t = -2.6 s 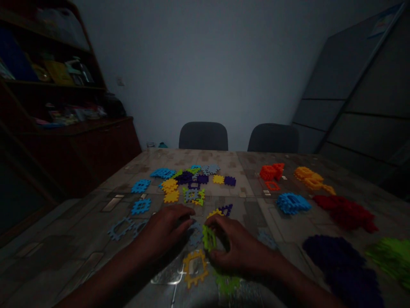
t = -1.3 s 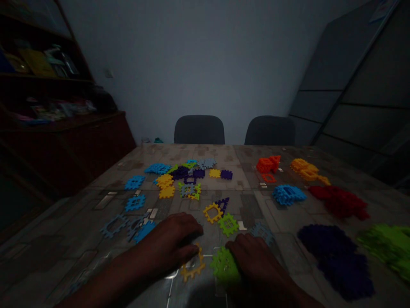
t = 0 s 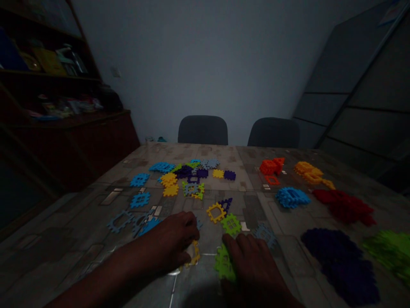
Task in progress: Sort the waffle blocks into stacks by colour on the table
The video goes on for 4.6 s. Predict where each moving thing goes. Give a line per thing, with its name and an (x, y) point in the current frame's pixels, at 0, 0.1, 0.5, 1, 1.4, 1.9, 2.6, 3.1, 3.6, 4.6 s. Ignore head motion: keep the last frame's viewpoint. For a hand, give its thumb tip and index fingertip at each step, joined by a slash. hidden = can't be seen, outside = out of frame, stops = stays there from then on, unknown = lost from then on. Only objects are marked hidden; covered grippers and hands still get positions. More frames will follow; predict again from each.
green square window block: (224, 263) (223, 263) (226, 267) (224, 266) (221, 274) (220, 274) (222, 280) stops
green triangle waffle block: hidden hidden hidden (197, 190) (180, 191) (180, 191) (228, 236) (225, 251) (233, 253) (237, 254)
green triangle waffle block: hidden hidden hidden hidden (197, 192) (197, 192) (197, 192) (201, 196) (194, 196) (231, 244)
left hand: (185, 258)/(193, 250) (183, 256)/(190, 251) (191, 221)/(197, 217) (193, 204)/(202, 186) (177, 203)/(181, 202) (179, 199)/(185, 190) (221, 239)/(229, 218) (196, 201)/(205, 199) (198, 196)/(204, 194) (219, 235)/(228, 233)
right hand: (230, 277)/(222, 240) (233, 279)/(221, 246) (240, 272)/(218, 254) (232, 296)/(216, 239) (221, 275)/(211, 247) (224, 285)/(210, 254) (235, 235)/(230, 225) (239, 250)/(221, 242) (247, 254)/(250, 266) (241, 251)/(232, 241)

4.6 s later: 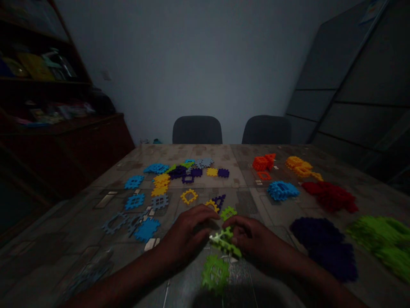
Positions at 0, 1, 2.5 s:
green square window block: (215, 272) (215, 279) (212, 283)
green triangle waffle block: (222, 237) (225, 240) (227, 245)
left hand: (210, 230)/(219, 227) (194, 300)/(216, 270) (199, 293)/(219, 269)
right hand: (232, 243)/(224, 234) (236, 239)/(226, 238) (237, 262)/(224, 240)

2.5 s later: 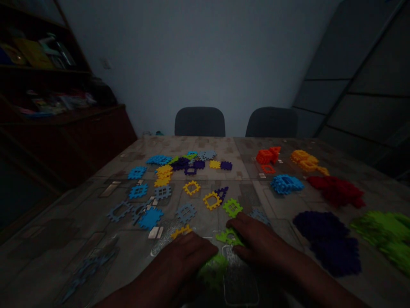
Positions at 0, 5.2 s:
green triangle waffle block: (231, 239) outside
green triangle waffle block: (229, 235) outside
right hand: (238, 251)/(226, 231) outside

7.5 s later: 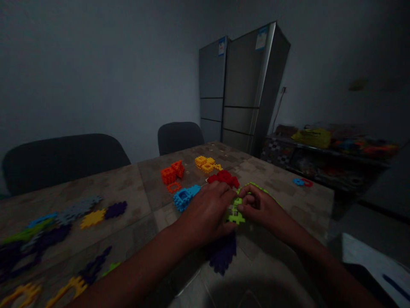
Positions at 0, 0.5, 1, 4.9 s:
green square window block: (236, 212) (261, 209) (261, 207) hidden
left hand: (234, 224)/(238, 202) (213, 223)/(226, 204) (186, 242)/(201, 222) unknown
right hand: (236, 207)/(241, 200) (268, 206)/(269, 203) (265, 208)/(267, 205) (244, 219)/(237, 209)

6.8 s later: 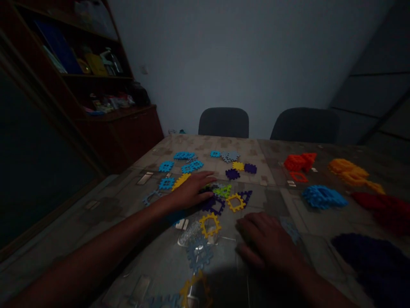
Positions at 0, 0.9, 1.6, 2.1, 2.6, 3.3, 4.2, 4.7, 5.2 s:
green square waffle block: hidden (252, 229) (225, 241) stops
grey square waffle block: (200, 254) (196, 249) (190, 236) (229, 228) (251, 219) (254, 219) (280, 226) (295, 216) (289, 213)
grey square waffle block: (290, 228) hidden (242, 238) (262, 220) (271, 228) (278, 231) (286, 229) (300, 219) (296, 216)
left hand: (211, 193)/(216, 181) (190, 267)/(212, 241) (178, 241)/(200, 217) (219, 236)/(244, 209) (248, 230)/(262, 207) (252, 227)/(264, 207) (279, 234)/(291, 212) (298, 227)/(304, 207) (288, 220)/(288, 196)
right hand: (238, 248)/(233, 233) (266, 241)/(259, 221) (255, 251)/(246, 225) (268, 227)/(260, 213) (285, 240)/(269, 219) (340, 213)/(318, 202) (322, 251)/(299, 239) (366, 238)/(340, 224) outside

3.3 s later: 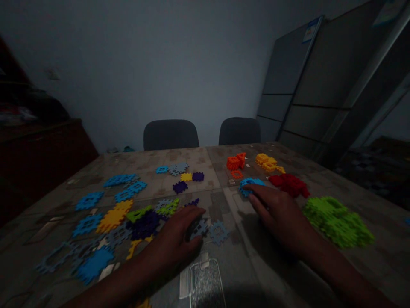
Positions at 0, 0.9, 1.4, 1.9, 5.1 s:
grey square waffle block: (201, 228) (225, 224) (236, 211) (232, 209) (219, 193)
grey square waffle block: (218, 232) (227, 226) (238, 212) (235, 210) (219, 194)
left hand: (196, 238)/(205, 213) (222, 233)/(230, 208) (237, 220)/(240, 200) (229, 216)/(228, 195) unknown
right hand: (249, 200)/(239, 195) (245, 236)/(231, 233) (264, 213)/(252, 209) (296, 199)/(287, 193) (221, 199)/(217, 193)

